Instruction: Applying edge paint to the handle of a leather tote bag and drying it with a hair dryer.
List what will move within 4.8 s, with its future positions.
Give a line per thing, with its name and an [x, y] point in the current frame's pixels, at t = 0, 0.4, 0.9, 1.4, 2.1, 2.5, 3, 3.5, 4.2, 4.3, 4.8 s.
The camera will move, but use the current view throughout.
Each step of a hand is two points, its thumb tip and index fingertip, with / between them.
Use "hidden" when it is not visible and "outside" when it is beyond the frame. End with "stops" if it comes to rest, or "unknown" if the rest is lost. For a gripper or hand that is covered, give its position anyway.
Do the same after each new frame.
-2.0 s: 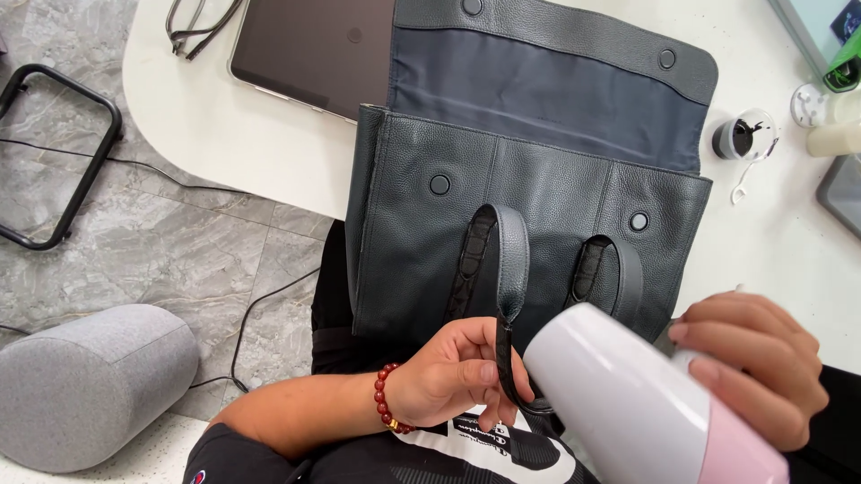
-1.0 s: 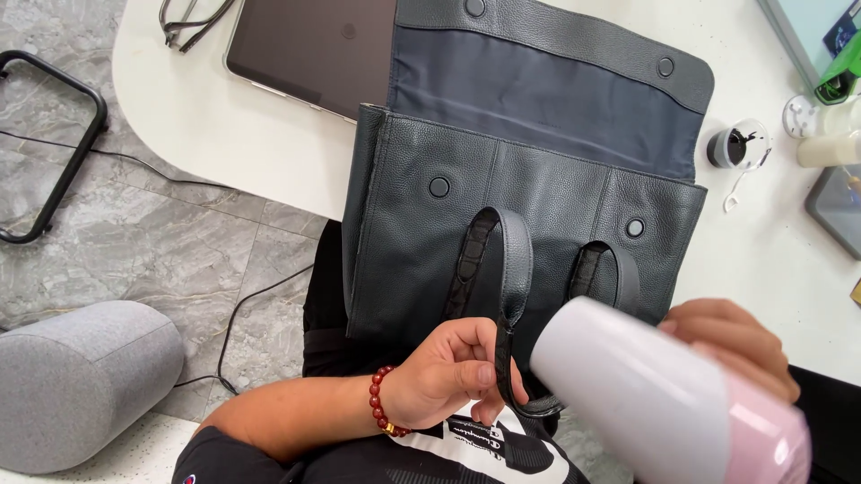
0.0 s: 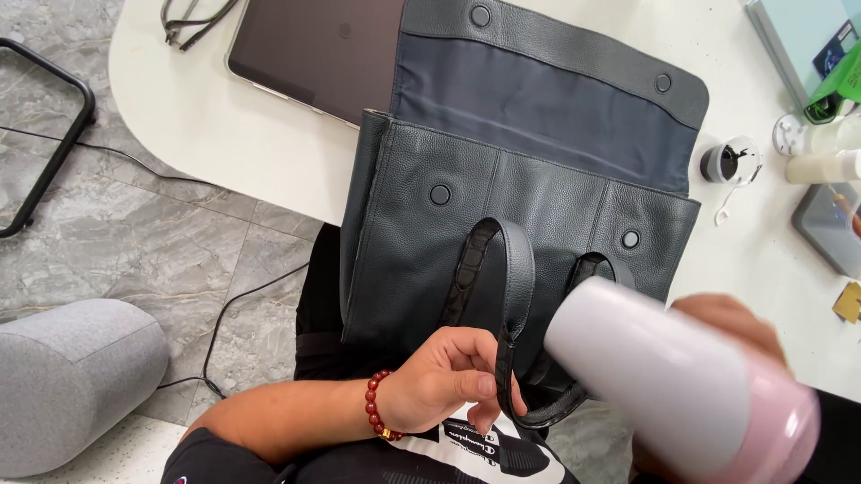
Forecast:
white and pink hair dryer: [677, 383] [682, 399] [680, 368] [685, 364] [664, 393] [657, 389] [683, 341] [563, 367] [753, 305] [849, 292] [733, 265]
dark leather tote bag: [527, 208] [525, 210] [520, 209] [525, 206] [530, 204] [536, 203] [554, 200] [526, 199] [544, 191] [545, 191] [551, 187]
left hand: [487, 378]/[496, 379] [486, 379]/[493, 381] [485, 380]/[491, 381] [487, 382]/[492, 381] [486, 379]/[493, 380] [492, 375]/[501, 380] [495, 372]/[502, 381] [452, 362]/[470, 358] [456, 346]/[461, 348] [452, 344]/[458, 346] [456, 339]/[464, 338]
right hand: [650, 393]/[686, 344] [661, 415]/[682, 350] [651, 392]/[674, 336] [647, 387]/[681, 338] [657, 403]/[684, 335] [678, 375]/[697, 322] [621, 367]/[660, 313] [623, 335]/[667, 313] [746, 302]/[831, 284] [808, 313]/outside [716, 308]/[750, 299]

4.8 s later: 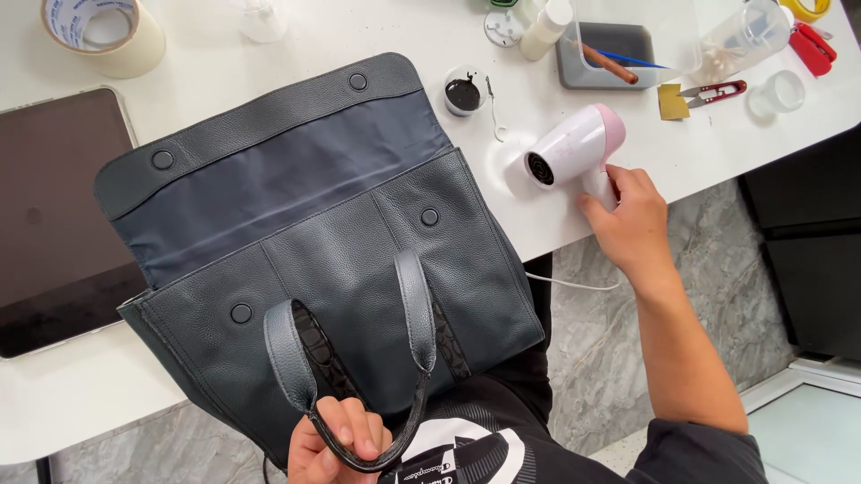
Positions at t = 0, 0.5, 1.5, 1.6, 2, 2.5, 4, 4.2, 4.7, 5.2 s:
wooden-handled edge paint applicator: [608, 63] [609, 32] [626, 4] outside outside outside [489, 66] [488, 67] [494, 61] [503, 58]
left hand: [328, 450]/[342, 438] [329, 449]/[343, 438] [330, 447]/[342, 436] [330, 447]/[342, 436] [326, 447]/[340, 436] [329, 448]/[342, 438] [329, 464]/[346, 452] [331, 462]/[345, 452] [333, 463]/[351, 452] [331, 469]/[353, 455]
right hand: [583, 200]/[603, 170] [624, 47]/[628, 35] outside outside outside outside [502, 31]/[509, 46] [503, 30]/[509, 46] [524, 7]/[521, 32] [548, 6]/[542, 29]

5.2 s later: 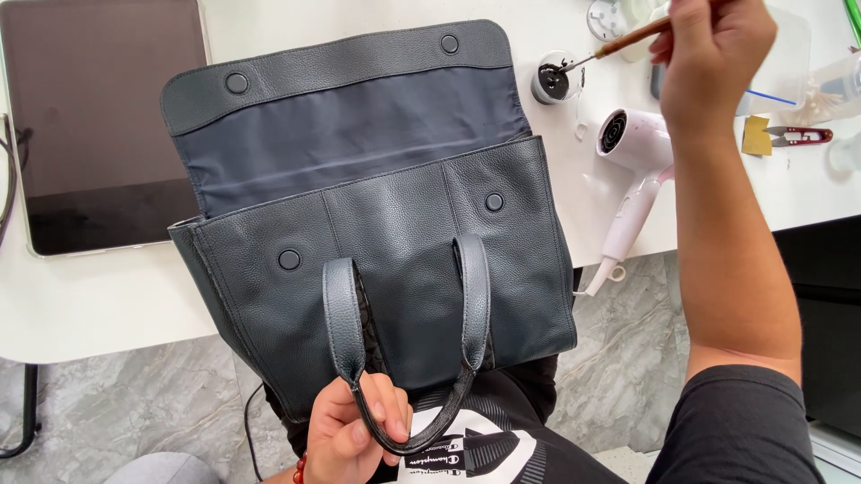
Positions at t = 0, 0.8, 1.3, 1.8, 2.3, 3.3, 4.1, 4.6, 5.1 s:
wooden-handled edge paint applicator: [624, 40] [669, 193] [555, 320] [547, 323] [541, 327] [538, 335] [546, 333] [557, 318] [575, 329]
dark leather tote bag: [385, 219] [342, 251] [334, 270] [330, 274] stops
left hand: [357, 423]/[377, 414] [375, 430]/[389, 414] [381, 459]/[379, 440] [377, 467]/[375, 446] [375, 467]/[375, 444] [370, 468]/[369, 446] stops
right hand: outside/[672, 19] [737, 146]/[710, 172] [615, 263]/[568, 276] [601, 267]/[564, 283] [596, 277]/[558, 281] [592, 275]/[552, 284] [606, 273]/[565, 280] [624, 263]/[576, 273] [641, 274]/[596, 281]

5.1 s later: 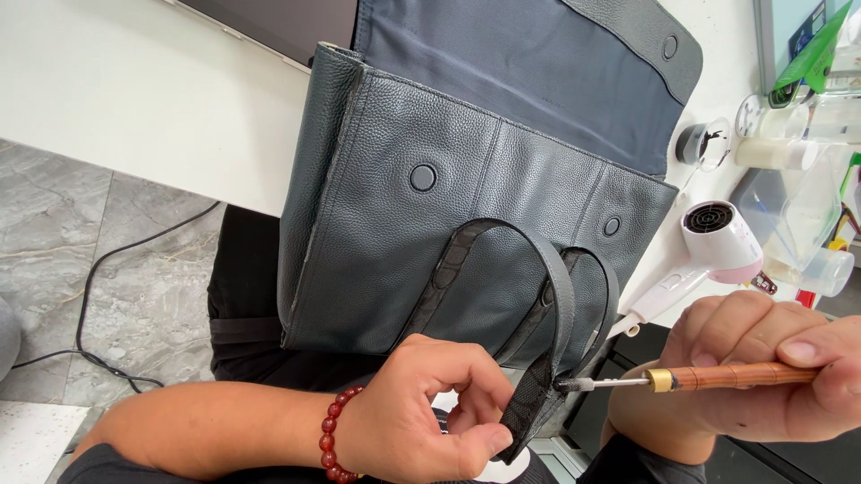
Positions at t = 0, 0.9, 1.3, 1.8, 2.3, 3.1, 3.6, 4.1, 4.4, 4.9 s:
wooden-handled edge paint applicator: [716, 376] [713, 378] [714, 374] [715, 376] [714, 371] [758, 351] [763, 331] [766, 340] [762, 350] [740, 364]
dark leather tote bag: [506, 192] [503, 194] [503, 196] [503, 196] [504, 195] [502, 216] [455, 220] [447, 214] [453, 210] [459, 207]
left hand: [498, 439]/[494, 415] [498, 442]/[494, 418] [497, 443]/[497, 418] [495, 443]/[495, 418] [497, 443]/[494, 420] [515, 447]/[510, 417] [524, 450]/[514, 423] [520, 459]/[508, 434] stops
right hand: [856, 374]/[788, 354] [850, 372]/[797, 352] [851, 366]/[789, 354] [853, 369]/[797, 353] [852, 360]/[788, 350] [807, 353]/[769, 372] [837, 322]/[791, 350] outside/[801, 355] outside/[810, 347] outside/[807, 348]

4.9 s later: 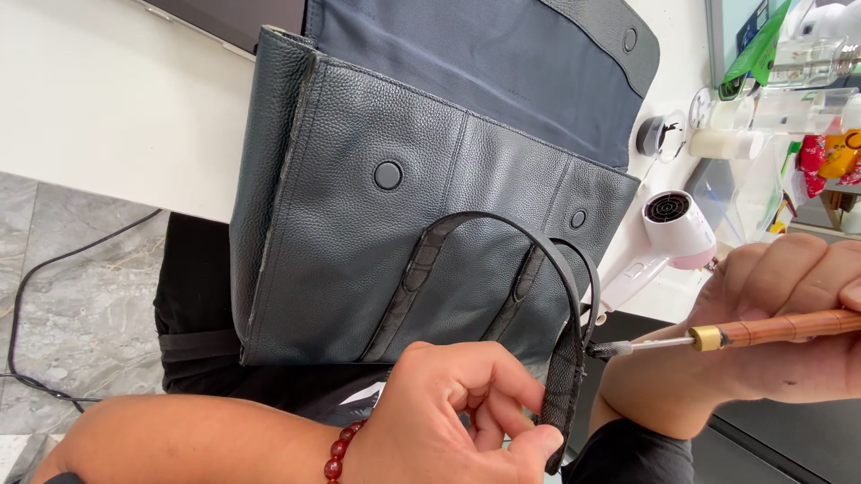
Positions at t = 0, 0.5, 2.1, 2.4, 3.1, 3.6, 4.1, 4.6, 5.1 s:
wooden-handled edge paint applicator: [751, 332] [747, 334] [745, 327] [745, 332] [746, 334] [738, 325] [732, 330] [732, 324] [685, 326]
dark leather tote bag: [468, 188] [467, 188] [467, 190] [466, 192] [465, 192] [466, 192] [467, 190] [474, 189] [514, 184]
left hand: [546, 443]/[531, 424] [548, 443]/[530, 422] [548, 441]/[531, 417] [547, 441]/[532, 419] [545, 439]/[530, 417] [543, 440]/[529, 418] [543, 437]/[533, 419] [543, 436]/[538, 419] [492, 430]/[491, 412]
right hand: outside/[816, 311] outside/[813, 315] [848, 303]/[776, 315] [846, 308]/[801, 304] [839, 305]/[793, 324] [854, 298]/[785, 309] [860, 295]/[792, 310] outside/[791, 307] [807, 300]/[746, 303]

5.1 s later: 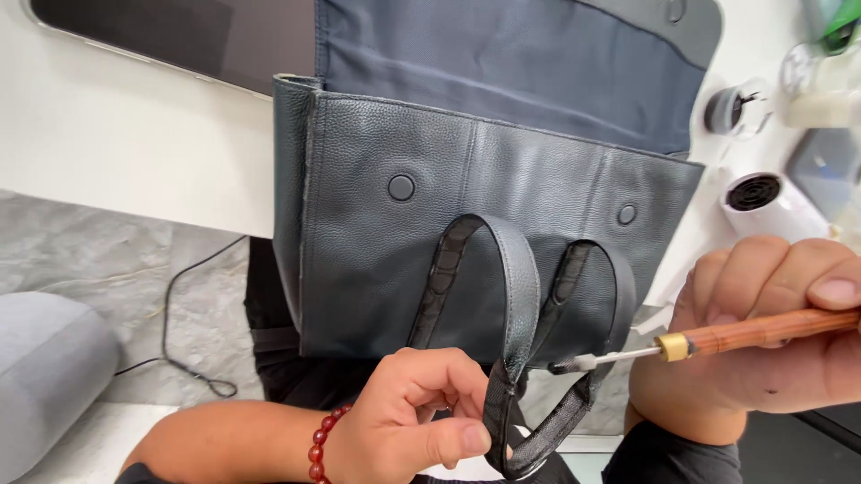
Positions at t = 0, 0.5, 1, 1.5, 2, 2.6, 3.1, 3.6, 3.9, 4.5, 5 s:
wooden-handled edge paint applicator: [727, 336] [680, 345] [673, 343] [676, 338] [689, 338] [696, 356] [748, 367] [745, 357] [751, 354] [760, 355] [764, 373]
dark leather tote bag: [506, 186] [527, 184] [522, 183] [523, 184] [512, 185] [473, 194] [445, 204] [427, 201] [426, 201] [419, 202] [417, 202]
left hand: [476, 438]/[483, 420] [482, 426]/[491, 418] [483, 427]/[495, 418] [484, 429]/[495, 420] [481, 440]/[483, 423] [471, 448]/[468, 426] [471, 453]/[462, 438] [479, 443]/[471, 429] [477, 443]/[471, 427] stops
right hand: outside/[804, 309] [823, 312]/[759, 310] [816, 312]/[756, 304] [825, 311]/[757, 303] [830, 309]/[765, 309] [830, 331]/[771, 321] outside/[816, 337] outside/[809, 335] outside/[811, 335] outside/[816, 337] outside/[836, 350]

